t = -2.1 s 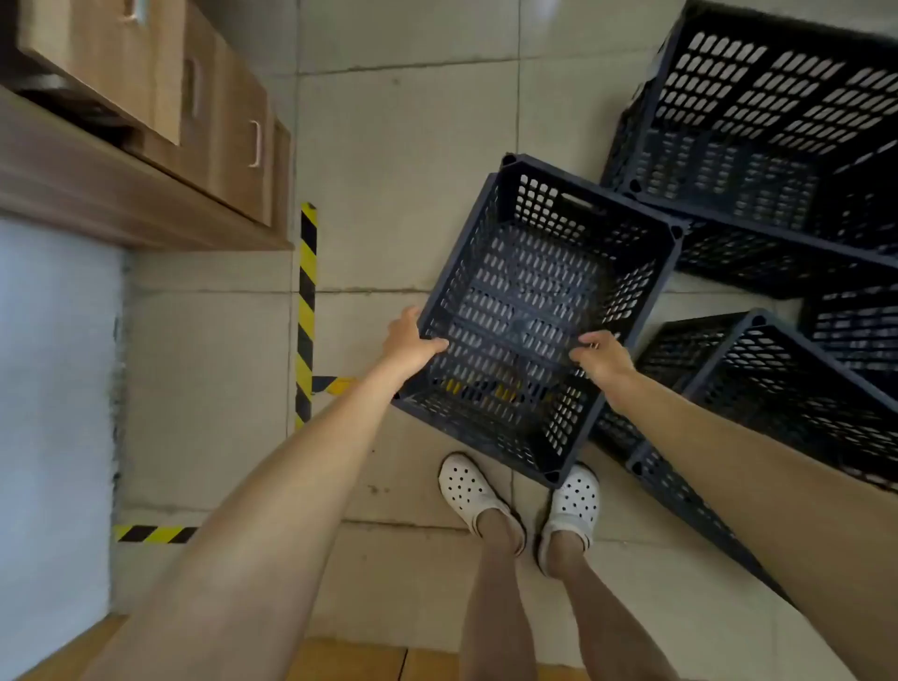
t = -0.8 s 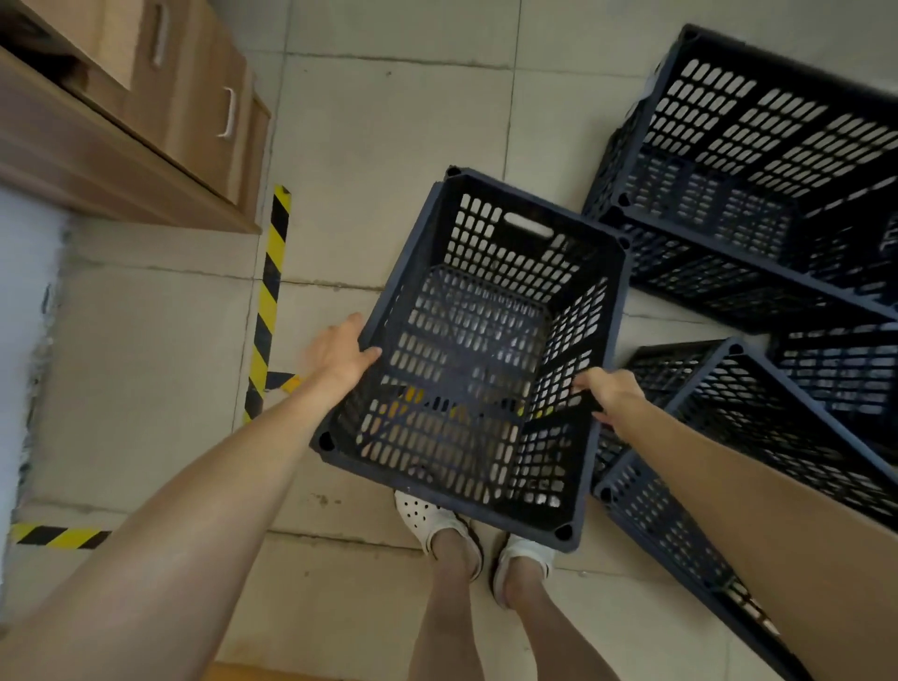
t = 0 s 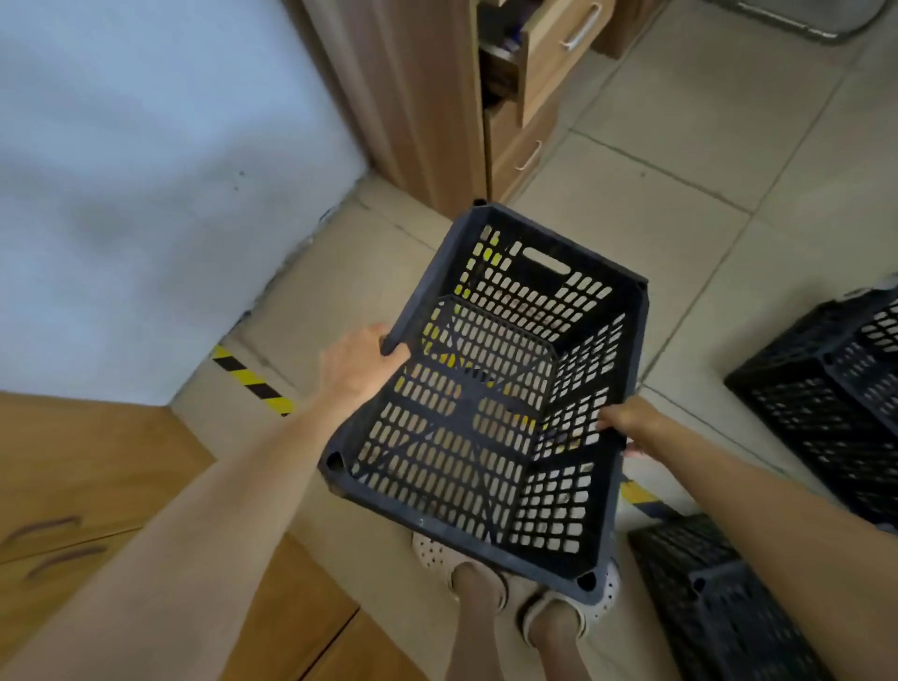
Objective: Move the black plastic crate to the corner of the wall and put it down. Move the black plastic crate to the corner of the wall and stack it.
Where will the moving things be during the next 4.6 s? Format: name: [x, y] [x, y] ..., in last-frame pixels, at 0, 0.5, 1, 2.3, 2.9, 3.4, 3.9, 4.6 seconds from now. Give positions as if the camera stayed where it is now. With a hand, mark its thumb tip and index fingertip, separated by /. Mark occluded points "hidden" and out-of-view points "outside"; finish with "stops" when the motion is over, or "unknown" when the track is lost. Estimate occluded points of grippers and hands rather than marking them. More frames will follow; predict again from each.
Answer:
black plastic crate: [488, 393] [375, 406] [282, 355] [347, 296] [321, 273] [308, 263] stops
left hand: [407, 341]/[394, 350] [245, 347]/[230, 348] [146, 380]/[134, 384] [297, 353]/[281, 357] [286, 327]/[270, 336] [274, 288]/[254, 290] [272, 268]/[264, 259] [390, 240]/[397, 220]
right hand: [602, 422]/[603, 425] [475, 337]/[484, 351] [359, 296]/[363, 291] [379, 249]/[382, 245] [348, 241]/[351, 220] [331, 237]/[336, 218] [309, 241]/[310, 242] [443, 231]/[426, 234]

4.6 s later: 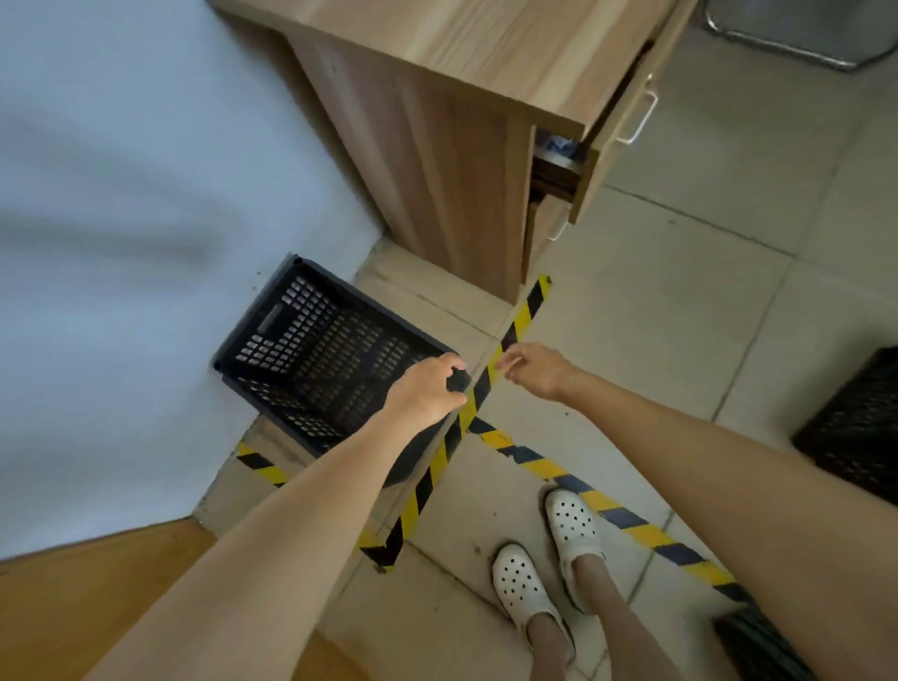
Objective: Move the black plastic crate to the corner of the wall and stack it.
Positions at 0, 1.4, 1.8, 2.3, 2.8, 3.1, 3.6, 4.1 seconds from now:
black plastic crate: [758, 649] [758, 649] [758, 649] [747, 658] [722, 641] [736, 647] [806, 666] outside
left hand: [464, 392]/[465, 361] outside outside outside outside outside outside unknown
right hand: [519, 370]/[497, 371] outside outside outside outside outside unknown

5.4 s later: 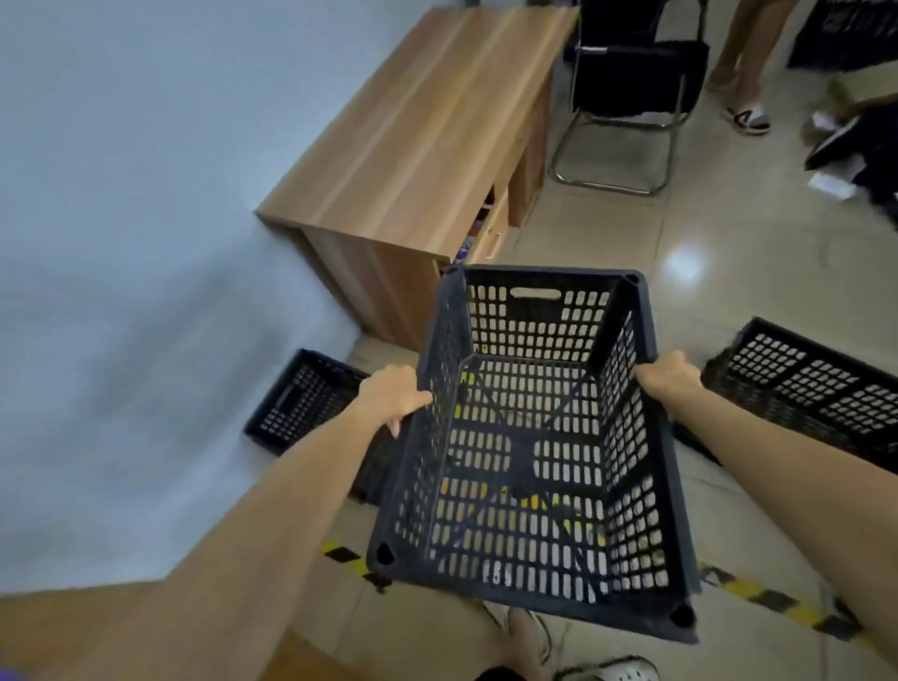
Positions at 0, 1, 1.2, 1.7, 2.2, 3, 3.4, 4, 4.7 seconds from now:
black plastic crate: [533, 438] [302, 425] [288, 404] [296, 378] [293, 375] [286, 375] [290, 375] [288, 367] [291, 367]
left hand: [429, 394]/[406, 407] [231, 484]/[218, 484] [218, 471]/[213, 469] [261, 456]/[252, 462] [259, 448]/[252, 451] [321, 438]/[306, 425] [354, 437]/[347, 430] [357, 418]/[351, 418] [354, 429]/[348, 424]
right hand: [639, 371]/[654, 378] [348, 345]/[360, 331] [333, 328]/[339, 321] [320, 324]/[321, 315] [314, 329]/[312, 318] [345, 362]/[330, 349] [375, 401]/[358, 406] [378, 381]/[357, 389] [381, 390]/[359, 396]

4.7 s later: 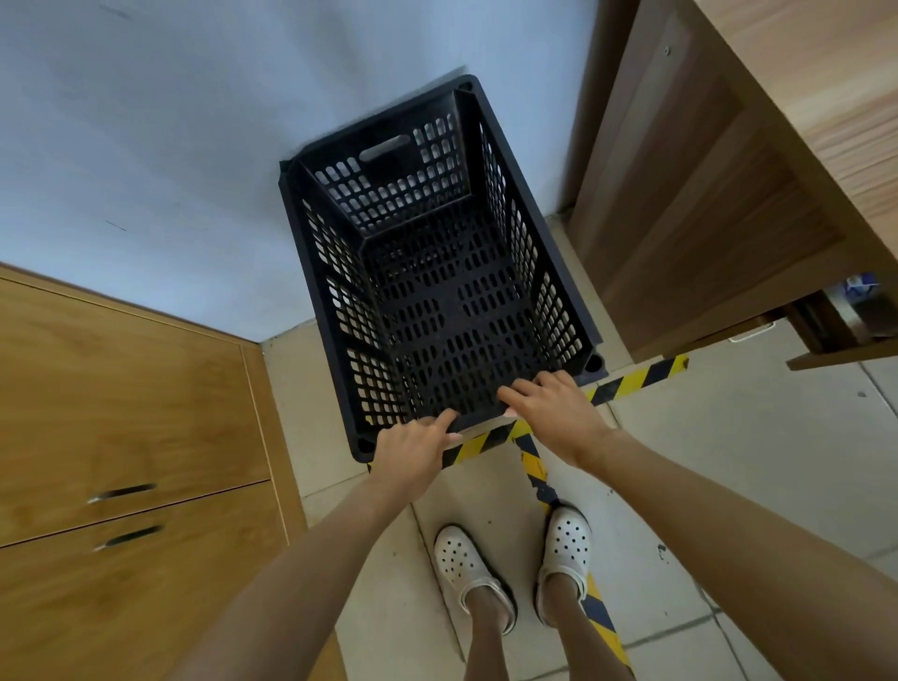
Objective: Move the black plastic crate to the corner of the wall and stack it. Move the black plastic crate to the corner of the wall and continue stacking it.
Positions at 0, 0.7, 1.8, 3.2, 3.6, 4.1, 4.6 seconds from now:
black plastic crate: [438, 274] [433, 271] [419, 317] stops
left hand: [455, 430]/[454, 408] [455, 433]/[449, 406] [562, 415]/[575, 414] outside outside outside outside
right hand: [535, 408]/[498, 386] [529, 405]/[493, 388] [636, 456]/[623, 443] outside outside outside outside

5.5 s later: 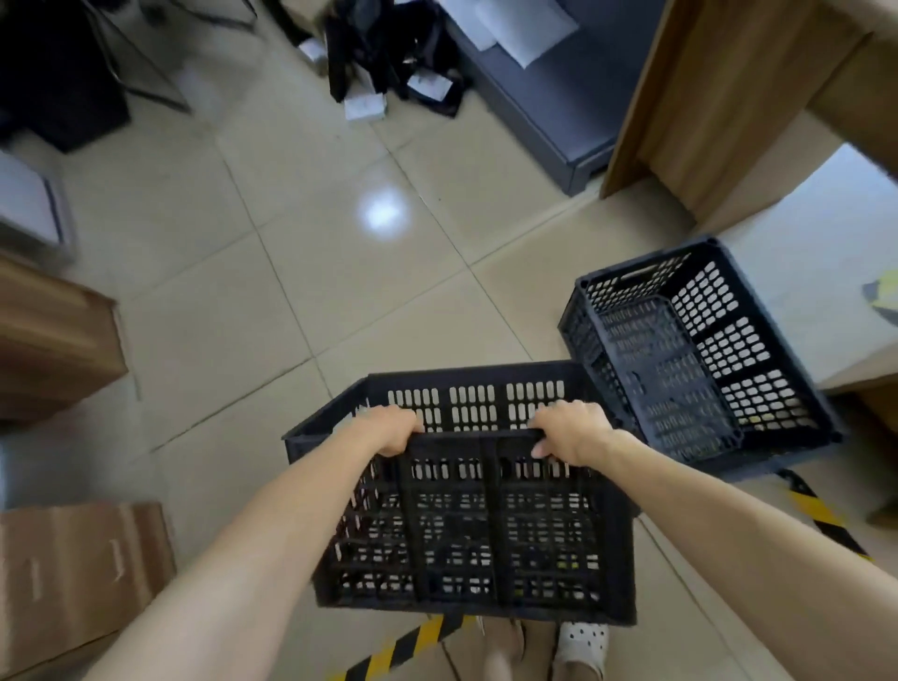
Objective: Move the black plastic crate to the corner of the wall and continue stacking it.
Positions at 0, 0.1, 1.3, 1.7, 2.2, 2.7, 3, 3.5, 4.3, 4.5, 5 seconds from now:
left hand: [395, 433]/[421, 441] [363, 440]/[395, 452] unknown

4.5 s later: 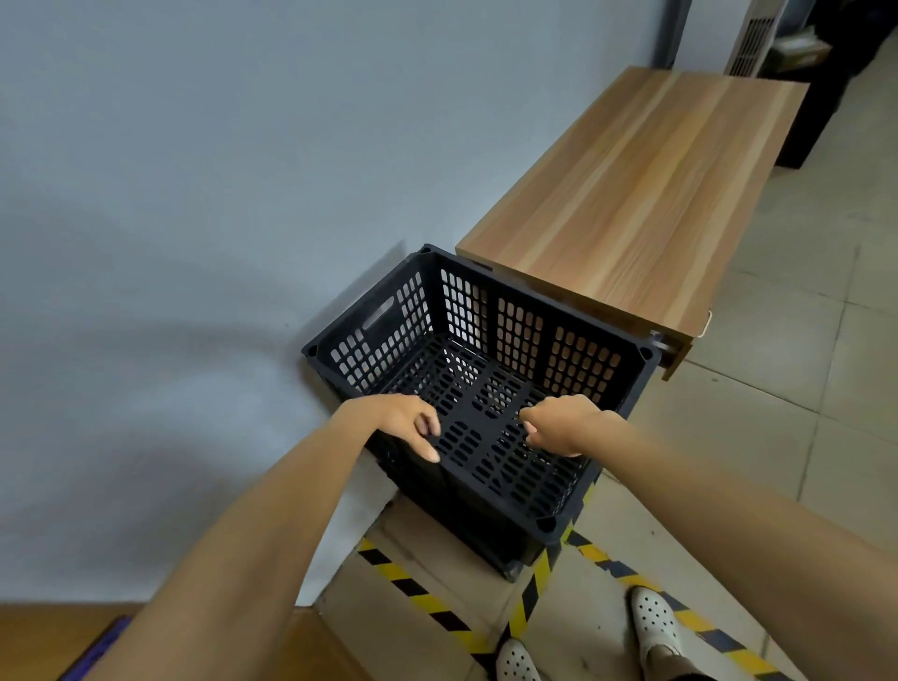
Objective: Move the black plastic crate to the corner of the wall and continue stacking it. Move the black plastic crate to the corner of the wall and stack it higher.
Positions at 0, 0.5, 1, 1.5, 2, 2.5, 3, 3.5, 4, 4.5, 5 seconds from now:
black plastic crate: [477, 393] [501, 380] [514, 371] [499, 378] [491, 369] [500, 374] [491, 387] [491, 387] [491, 387] hidden hidden
left hand: [436, 458]/[435, 439] [478, 446]/[464, 417] [468, 494]/[434, 473] [444, 504]/[409, 481] [445, 490]/[411, 468] [484, 474]/[459, 441] [572, 378]/[567, 360] [789, 384]/[800, 370] outside outside unknown
right hand: [528, 430]/[532, 424] [574, 357]/[560, 344] [619, 348]/[587, 332] [600, 354]/[559, 331] [597, 350]/[558, 326] [586, 357]/[567, 338] [657, 379]/[627, 355] [895, 452]/[869, 448] outside unknown

